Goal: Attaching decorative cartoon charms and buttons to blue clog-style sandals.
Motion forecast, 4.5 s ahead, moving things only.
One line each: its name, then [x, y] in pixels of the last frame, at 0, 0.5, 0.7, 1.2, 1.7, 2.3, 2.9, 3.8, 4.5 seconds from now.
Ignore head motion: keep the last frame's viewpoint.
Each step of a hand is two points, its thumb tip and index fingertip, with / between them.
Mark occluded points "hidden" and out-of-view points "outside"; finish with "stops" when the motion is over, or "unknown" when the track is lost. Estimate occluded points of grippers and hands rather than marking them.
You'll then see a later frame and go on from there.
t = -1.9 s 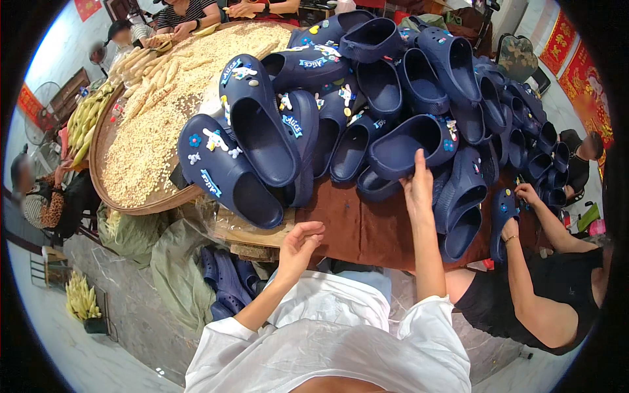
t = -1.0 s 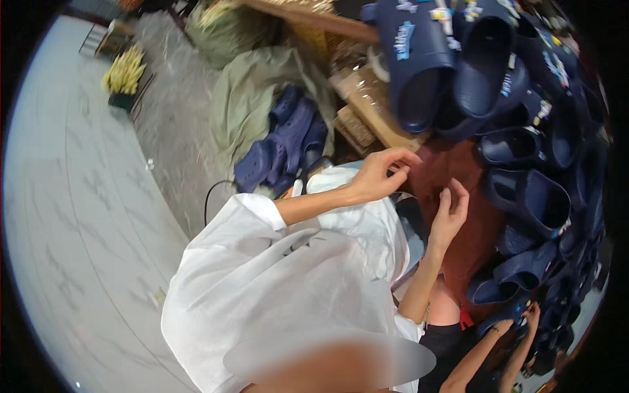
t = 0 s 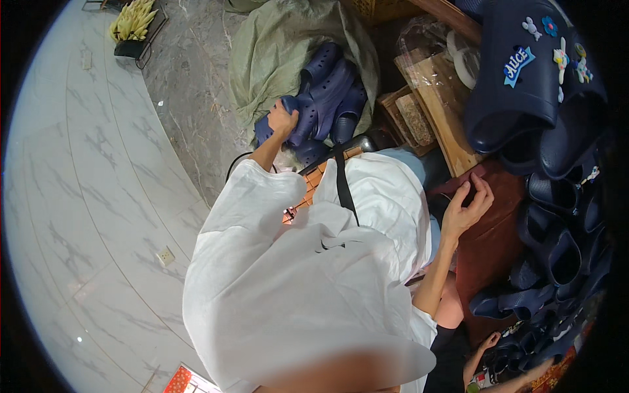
green woven sack: [285, 47] [286, 43] [288, 39] [282, 43] [275, 37] [289, 45] stops
navy clog with side Alice charm: [513, 79] [513, 79] [513, 79] [513, 79] [513, 79] [513, 79] [526, 63] [444, 158] [462, 192]
blue Alice banner charm: [517, 66] [517, 66] [517, 66] [517, 66] [517, 66] [517, 66] [518, 68] [435, 191] [474, 214]
white rabbit charm: [561, 59] [561, 59] [561, 59] [561, 59] [561, 59] [561, 59] [562, 60] [490, 196] hidden
left hand: [295, 112]/[278, 100] [296, 87]/[292, 84] [279, 58]/[283, 56] [254, 11]/[260, 6] outside [467, 129]/[485, 124] [522, 85]/[519, 76] [429, 208]/[439, 197] [450, 244]/[453, 220]
right hand: [468, 183]/[474, 175] [468, 186]/[473, 178] [469, 185]/[474, 177] [467, 183]/[472, 175] [465, 183]/[472, 174] [458, 179]/[468, 171] [456, 178]/[466, 173] [493, 216]/[501, 189] [497, 206]/[494, 201]

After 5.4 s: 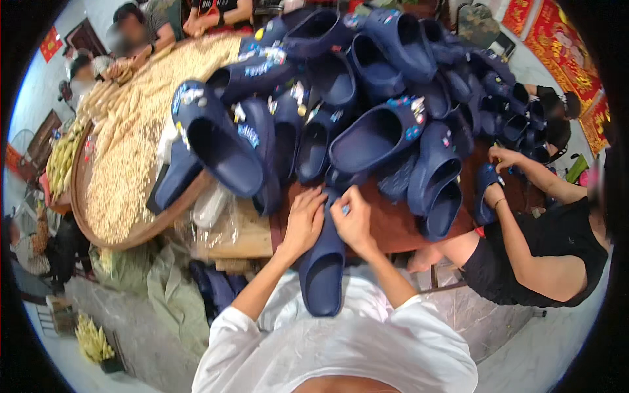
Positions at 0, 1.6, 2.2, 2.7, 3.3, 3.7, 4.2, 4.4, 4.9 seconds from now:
navy clog with side Alice charm: [322, 253] [322, 251] [318, 256] [319, 254] [319, 250] [318, 249] [318, 256] [317, 257] [303, 264]
blue Alice banner charm: hidden [310, 239] [309, 237] [309, 241] [309, 247] [289, 233] [290, 216] [290, 210] [291, 192]
left hand: [321, 208]/[324, 194] [299, 189]/[308, 181] [314, 231]/[298, 223] [306, 232]/[303, 226] [309, 237]/[305, 236] [286, 225]/[288, 229] [312, 184]/[311, 176] [318, 191]/[312, 175] [303, 264]/[306, 240]
right hand: [337, 202]/[344, 201] [355, 202]/[356, 199] [309, 217]/[309, 200] [308, 214]/[313, 207] [350, 209]/[356, 206] [319, 261]/[323, 236] [325, 259]/[327, 234] [327, 255]/[328, 232] [318, 249]/[313, 246]

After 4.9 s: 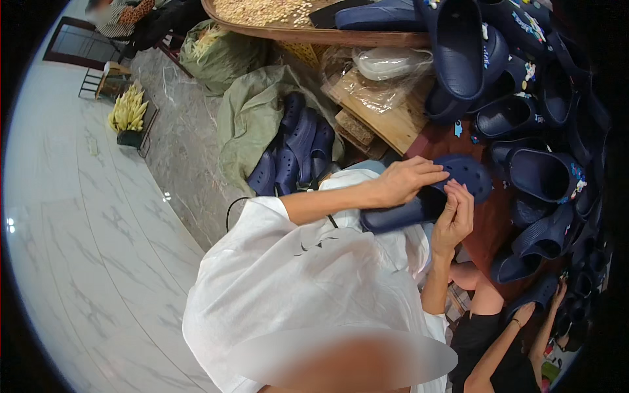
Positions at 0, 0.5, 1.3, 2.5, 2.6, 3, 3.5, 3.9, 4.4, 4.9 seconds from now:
navy clog with side Alice charm: [432, 192] [289, 152] [266, 138] [296, 144] stops
navy clog with toe Alice charm: [455, 41] [455, 41] [450, 76] [462, 198] [457, 199] [455, 198] [457, 200] [459, 200] [461, 200] [454, 199]
blue Alice banner charm: hidden hidden [429, 6] [481, 166] [486, 163] [483, 164] [478, 165] [477, 144] [473, 135] [473, 135]
white and blue rabbit charm: hidden hidden [455, 22] [483, 184] [487, 178] [487, 171] [488, 180] [495, 190] stops
white and yellow cartoon charm: hidden hidden [431, 71] [442, 202] [448, 190] [448, 187] [447, 191] [446, 189] [452, 192] [449, 186]
left hand: [417, 188]/[443, 174] [259, 160]/[267, 140] [279, 143]/[265, 134] [467, 168]/[484, 152] [474, 161]/[487, 150] [472, 162]/[481, 156] [470, 159]/[478, 159] [467, 143]/[477, 142] [466, 163]/[467, 141] [447, 162]/[443, 149]
right hand: [451, 192]/[448, 185] [467, 151]/[470, 143] [477, 154]/[479, 142] [459, 183]/[485, 179] [467, 177]/[489, 179] [471, 172]/[484, 170] [471, 172]/[482, 180] [486, 180]/[487, 183] [469, 190]/[465, 207] [476, 194]/[466, 203]

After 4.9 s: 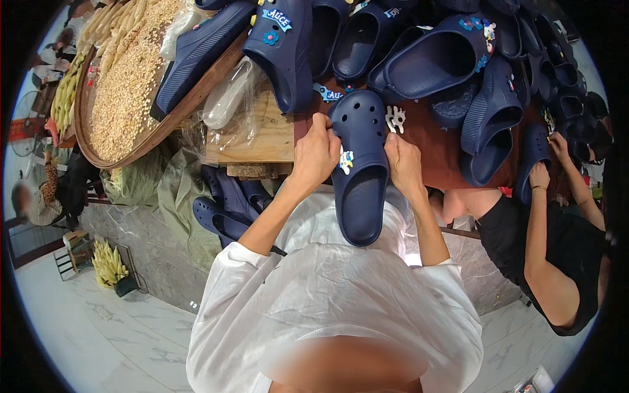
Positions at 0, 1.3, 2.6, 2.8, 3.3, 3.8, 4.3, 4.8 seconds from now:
navy clog with toe Alice charm: [360, 167] [356, 167] [360, 163] [360, 162] [372, 164] [268, 159] [224, 222] [240, 206]
white and yellow cartoon charm: [346, 160] hidden [327, 144] [315, 130] hidden hidden hidden hidden
left hand: [339, 132]/[326, 124] [367, 171]/[366, 123] [333, 143]/[322, 141] [319, 126]/[313, 125] [352, 148]/[340, 105] [247, 182]/[228, 157] [212, 231]/[199, 225] [236, 212]/[213, 208]
right hand: [388, 136]/[389, 149] [368, 134]/[387, 141] [384, 170]/[390, 146] [388, 169]/[394, 148] [398, 172]/[405, 158] [333, 187]/[340, 167] [303, 104]/[323, 75] [302, 100]/[319, 74]

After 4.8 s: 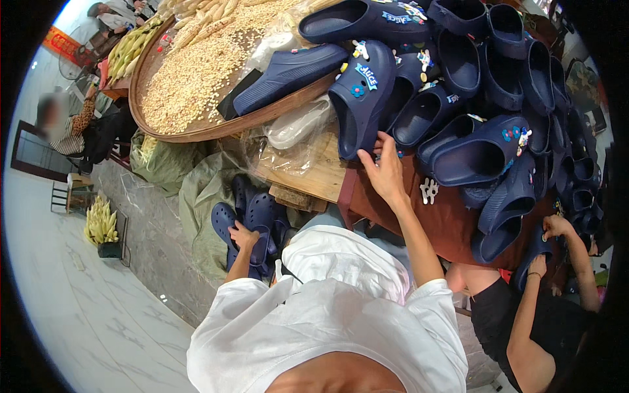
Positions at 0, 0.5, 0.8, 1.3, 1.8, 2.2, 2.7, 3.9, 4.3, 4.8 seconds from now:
navy clog with colorful button charms: [288, 75] [294, 69] [296, 69] [331, 171] [374, 220] [374, 226] [369, 229] stops
round yellow button charm: hidden hidden hidden [369, 140] [408, 191] [408, 192] [408, 186] [408, 191] stops
small lavender heart charm: hidden hidden hidden hidden [389, 190] [389, 191] [389, 187] [389, 182] [398, 168] [412, 154]
left hand: [252, 230]/[232, 218] [268, 87]/[247, 65] [276, 89]/[255, 69] [297, 209]/[274, 177] [373, 258]/[377, 241] [380, 204]/[378, 192] [398, 193]/[391, 175] [388, 183]/[386, 177] [394, 170]/[391, 164] [390, 194]/[402, 182]
right hand: [359, 152]/[379, 134] [380, 175]/[384, 163] [385, 186]/[387, 176] [397, 198]/[396, 189] [424, 194]/[421, 185] [409, 194]/[424, 181] [403, 189]/[412, 178] [400, 195]/[408, 190] stops

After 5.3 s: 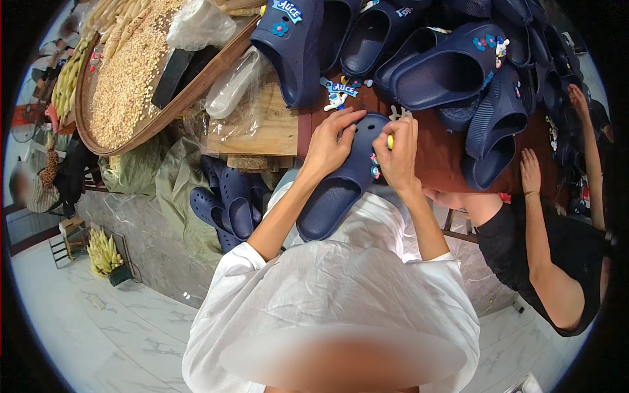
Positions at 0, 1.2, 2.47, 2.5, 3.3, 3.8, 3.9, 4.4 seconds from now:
round yellow button charm: [390, 141] [422, 131] stops
left hand: [354, 129]/[363, 112] [340, 135]/[351, 116] [347, 116]/[345, 98] [345, 123]/[343, 105] [334, 144]/[332, 143] [332, 168]/[341, 157] [336, 173]/[341, 163] [343, 169]/[339, 164]
right hand: [377, 134]/[383, 128] [380, 131]/[389, 128] [376, 129]/[395, 132] [376, 130]/[396, 132] [380, 128]/[395, 127] [379, 129]/[393, 130] stops

